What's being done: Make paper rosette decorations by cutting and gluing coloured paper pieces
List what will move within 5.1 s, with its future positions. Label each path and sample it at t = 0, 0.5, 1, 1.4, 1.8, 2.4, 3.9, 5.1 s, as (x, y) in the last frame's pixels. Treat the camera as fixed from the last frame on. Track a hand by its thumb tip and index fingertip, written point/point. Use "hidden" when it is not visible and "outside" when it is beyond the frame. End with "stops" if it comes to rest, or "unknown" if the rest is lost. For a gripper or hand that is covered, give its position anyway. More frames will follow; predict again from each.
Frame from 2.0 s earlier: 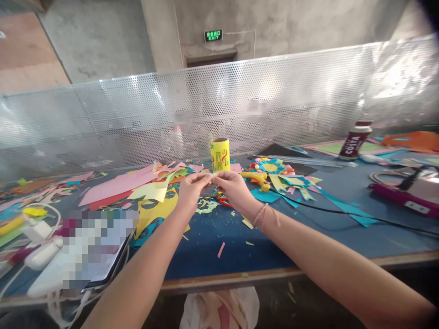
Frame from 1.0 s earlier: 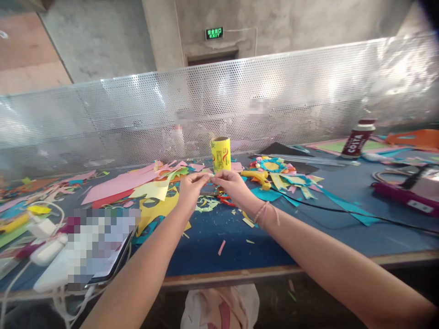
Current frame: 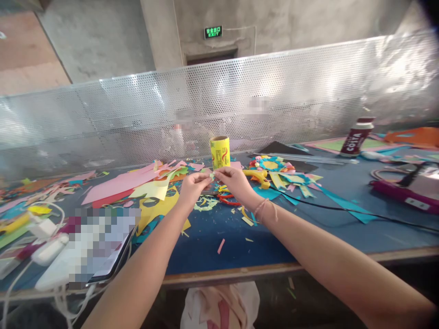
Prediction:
small light green paper piece: (213, 174) (212, 173) (210, 171) (211, 171) (211, 172) (211, 173) (212, 177) (198, 175)
left hand: (213, 177)/(211, 177) (212, 176)/(210, 176) (210, 174)/(208, 170) (210, 174)/(210, 173) (212, 175)/(211, 173) (213, 177)/(211, 177) (217, 179)/(213, 180) (198, 171)/(196, 174)
right hand: (213, 173)/(213, 175) (214, 173)/(214, 178) (213, 175)/(217, 174) (212, 175)/(213, 175) (211, 175)/(212, 177) (211, 175)/(212, 178) (212, 175)/(212, 175) (231, 198)/(229, 195)

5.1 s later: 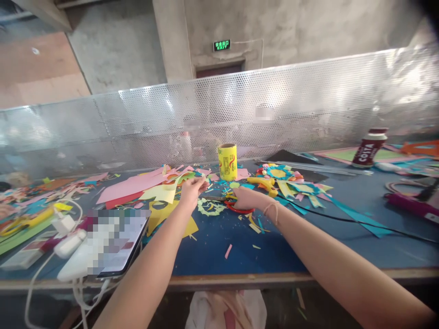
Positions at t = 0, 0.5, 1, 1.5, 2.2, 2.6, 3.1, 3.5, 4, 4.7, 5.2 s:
small light green paper piece: (206, 180) (195, 173) (199, 173) (200, 174) (201, 175) (203, 175) (203, 175) (204, 175) (208, 178) (220, 183) (221, 184)
red and yellow handled scissors: (228, 200) (226, 182) (219, 188) (219, 190) (223, 187) (221, 188) (221, 189) (220, 186) (228, 196) stops
left hand: (206, 177)/(204, 179) (195, 173)/(193, 174) (200, 173)/(198, 173) (201, 173)/(199, 173) (201, 173)/(200, 175) (203, 174)/(203, 176) (204, 175)/(204, 176) (206, 174)/(205, 176) (209, 179)/(207, 178) (221, 184)/(217, 182) (218, 185)/(218, 183)
right hand: (238, 205)/(236, 202) (222, 187)/(230, 187) (214, 193)/(222, 194) (213, 194)/(223, 196) (216, 191)/(225, 194) (215, 192)/(224, 198) (214, 192)/(223, 200) (214, 188)/(224, 199) (232, 191)/(233, 189) (224, 183)/(217, 183) (226, 184)/(218, 184)

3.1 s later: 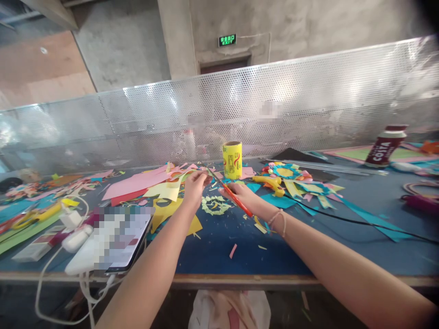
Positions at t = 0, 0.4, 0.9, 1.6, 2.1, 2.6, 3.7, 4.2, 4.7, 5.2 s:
small light green paper piece: (208, 173) (209, 173) (212, 177) (225, 181) (225, 182) (225, 183) (225, 180) (226, 181) (221, 177) (222, 178)
red and yellow handled scissors: (226, 187) (224, 185) (233, 195) stops
left hand: (209, 174)/(209, 174) (210, 172)/(209, 174) (214, 177)/(212, 176) (226, 183)/(222, 180) (223, 183)/(223, 181) (223, 183)/(223, 182) (228, 182)/(226, 181) (228, 184)/(225, 184) (223, 180)/(219, 178) (223, 181)/(220, 179)
right hand: (219, 190)/(228, 198) (218, 186)/(229, 198) (236, 189)/(238, 188) (229, 181)/(222, 181) (231, 182)/(222, 183) (231, 184)/(225, 185) (226, 180)/(226, 181) (228, 182)/(229, 187) (225, 185)/(222, 183) (227, 185)/(223, 183)

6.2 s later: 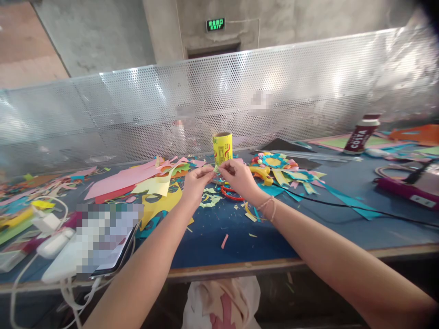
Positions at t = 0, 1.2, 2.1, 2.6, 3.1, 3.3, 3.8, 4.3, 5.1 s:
left hand: (216, 172)/(214, 169) (218, 171)/(216, 172) (214, 171)/(213, 173) (216, 171)/(215, 172) (217, 172)/(214, 173) (217, 174)/(214, 173) (215, 176)/(214, 175) (219, 178)/(217, 177) (218, 177)/(215, 179)
right hand: (220, 169)/(219, 171) (216, 172)/(215, 173) (219, 179)/(212, 180) (218, 172)/(216, 170) (216, 173)/(215, 175) (216, 173)/(216, 176) (215, 175)/(215, 179) (217, 178)/(217, 181) (219, 176)/(215, 178)

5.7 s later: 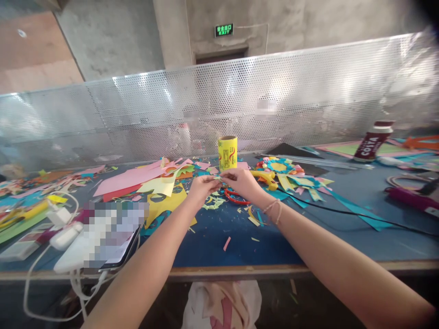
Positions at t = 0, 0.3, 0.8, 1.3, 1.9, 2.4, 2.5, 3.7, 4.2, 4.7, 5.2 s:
left hand: (222, 180)/(219, 179) (222, 180)/(219, 179) (223, 181)/(222, 181) (225, 180)/(224, 181) (219, 175)/(218, 175) (221, 177)/(221, 178) (221, 178)/(222, 178) (215, 173)/(215, 174) (221, 173)/(220, 174) stops

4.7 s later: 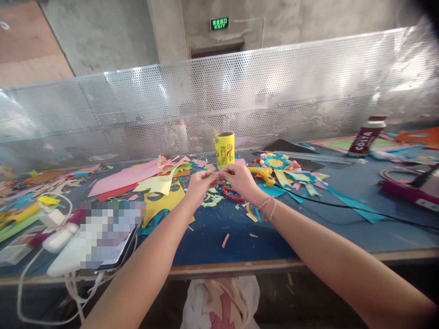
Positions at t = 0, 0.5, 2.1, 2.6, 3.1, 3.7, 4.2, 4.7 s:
small light green paper piece: (218, 173) (217, 173) (208, 173) (207, 174) (207, 174) (205, 171) (208, 180) (210, 185)
yellow hot glue gun: (263, 173) (263, 173) hidden (261, 171) (264, 168) (250, 147) (232, 170) (229, 174)
left hand: (220, 173)/(218, 175) (220, 173)/(216, 176) (209, 172)/(207, 172) (208, 172)/(206, 173) (208, 174)/(205, 174) (205, 171)/(203, 171) (208, 184)/(208, 181) (209, 188)/(212, 186)

